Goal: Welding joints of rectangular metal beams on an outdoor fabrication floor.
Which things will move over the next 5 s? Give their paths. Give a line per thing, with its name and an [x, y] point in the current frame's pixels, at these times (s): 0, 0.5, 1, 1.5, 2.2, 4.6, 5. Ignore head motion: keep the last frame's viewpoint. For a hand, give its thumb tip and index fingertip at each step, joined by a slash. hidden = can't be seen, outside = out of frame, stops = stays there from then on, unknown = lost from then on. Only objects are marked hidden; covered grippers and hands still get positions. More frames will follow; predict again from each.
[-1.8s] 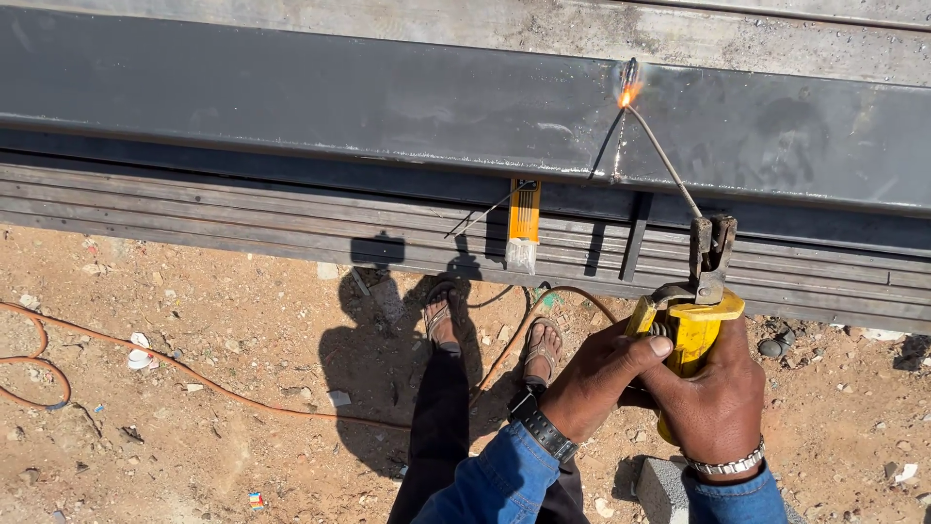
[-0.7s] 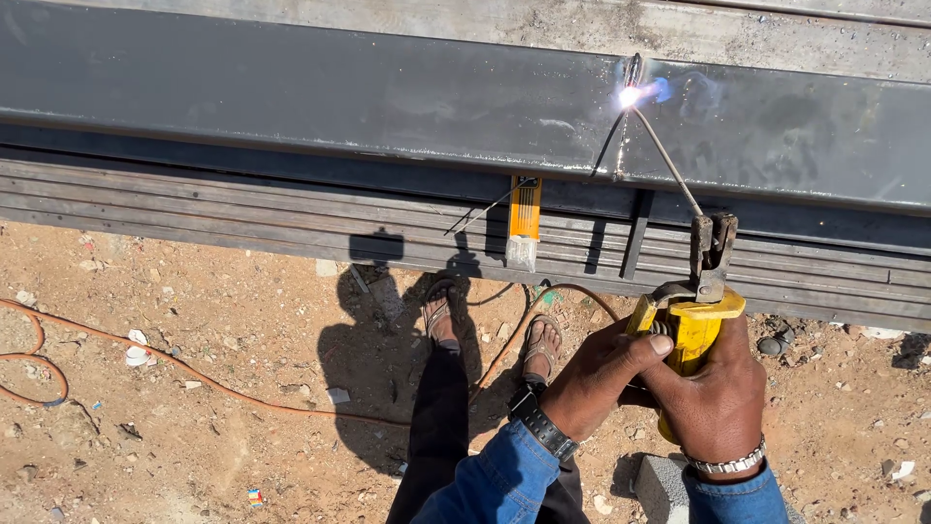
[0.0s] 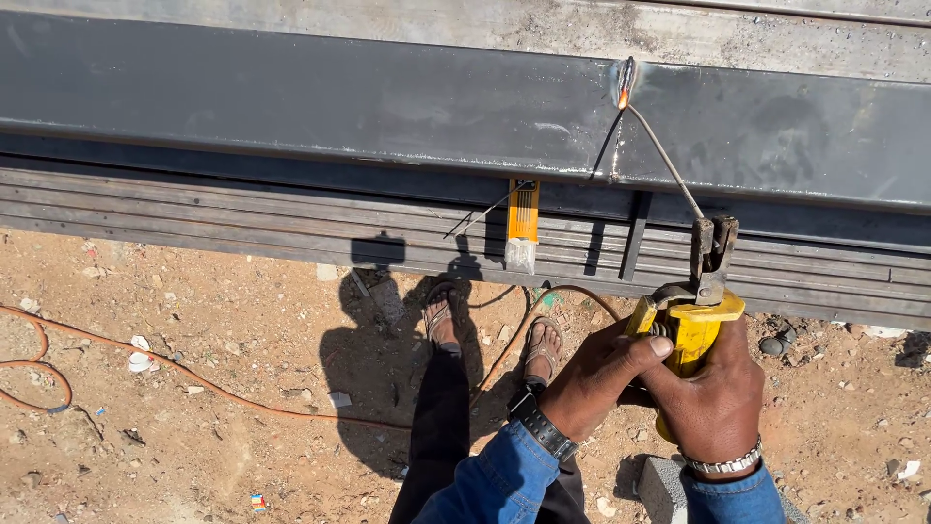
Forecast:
yellow electrode holder with welding rod: [695, 322] [695, 321] [695, 322] [694, 318] [692, 319] [683, 300] [699, 296]
left hand: [657, 344]/[680, 326] [658, 343]/[677, 328] [656, 342]/[677, 332] [656, 340]/[676, 329] [653, 340]/[675, 334] [657, 317]/[661, 312] [668, 313]/[681, 304]

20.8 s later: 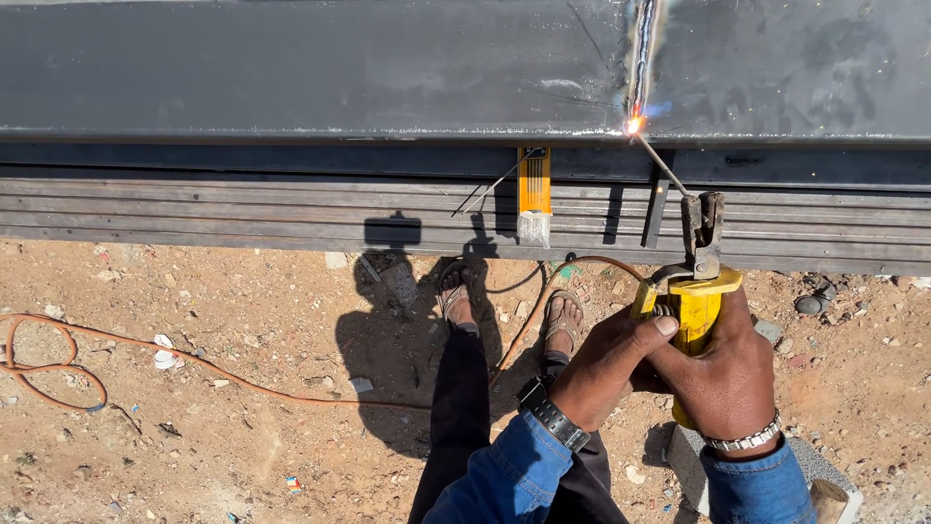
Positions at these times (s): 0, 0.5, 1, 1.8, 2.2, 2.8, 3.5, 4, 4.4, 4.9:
yellow electrode holder with welding rod: [695, 297] [694, 296] [694, 296] [694, 296] [693, 295] [694, 299] [480, 394] [372, 521] [434, 448] [439, 365]
dark steel chipping hammer: [656, 198] [656, 198] [656, 198] [656, 198] [656, 198] [656, 198] [656, 198] [695, 203] [666, 281] [697, 305]
left hand: [662, 323]/[685, 322] [660, 322]/[686, 323] [660, 320]/[686, 322] [660, 321]/[684, 320] [659, 319]/[682, 322] [663, 326]/[686, 322] [508, 461]/[520, 402] outside/[434, 509] [463, 505]/[448, 450] [463, 427]/[462, 396]
right hand: [640, 327]/[695, 276] [639, 327]/[695, 277] [640, 326]/[693, 283] [640, 325]/[693, 279] [639, 323]/[693, 276] [642, 330]/[694, 286] [570, 378]/[575, 338] [670, 227]/[679, 223] [657, 338]/[655, 341] [661, 380]/[665, 380]

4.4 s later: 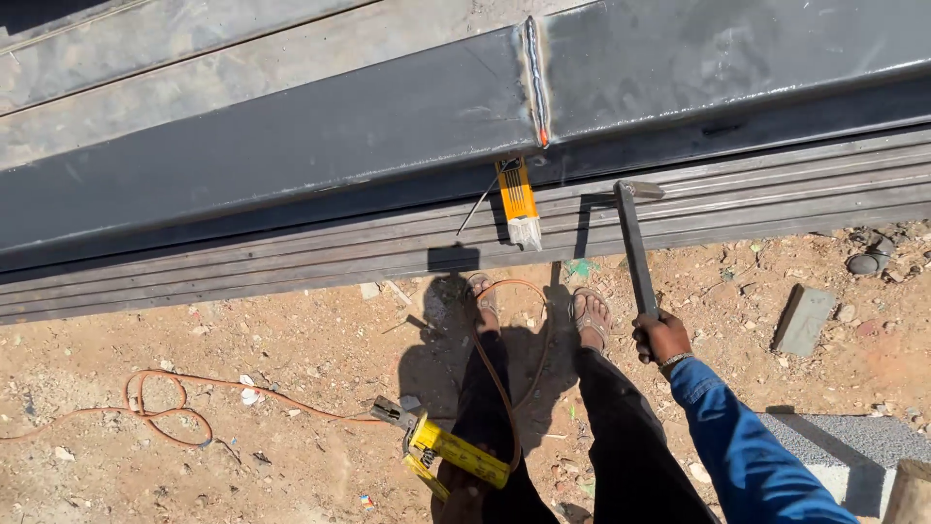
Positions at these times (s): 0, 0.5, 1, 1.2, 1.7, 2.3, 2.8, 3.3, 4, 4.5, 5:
yellow electrode holder with welding rod: [441, 444] [444, 369] [418, 392] [416, 396] [439, 385] [444, 385] [454, 389] [448, 376] [432, 377] [429, 395] [440, 412]
dark steel chipping hammer: [637, 262] [621, 266] [625, 118] [662, 82] [636, 79] [627, 130] [648, 144] [659, 153] [615, 215] [636, 192] [663, 193]
left hand: [470, 494]/[456, 447] [469, 424]/[469, 398] [435, 425]/[437, 405] [427, 428]/[434, 408] [456, 410]/[468, 392] [451, 416]/[467, 411] [485, 381]/[502, 374] [465, 390]/[488, 371] [446, 421]/[477, 387] [437, 423]/[453, 404] [445, 440]/[460, 418]
right hand: [640, 317]/[640, 321] [605, 337]/[615, 340] [593, 210]/[606, 223] [599, 199]/[609, 216] [596, 170]/[611, 184] [594, 212]/[610, 225] [605, 231]/[613, 252] [602, 249]/[605, 269] [596, 271]/[603, 283] [589, 270]/[598, 285] [605, 274]/[612, 281]

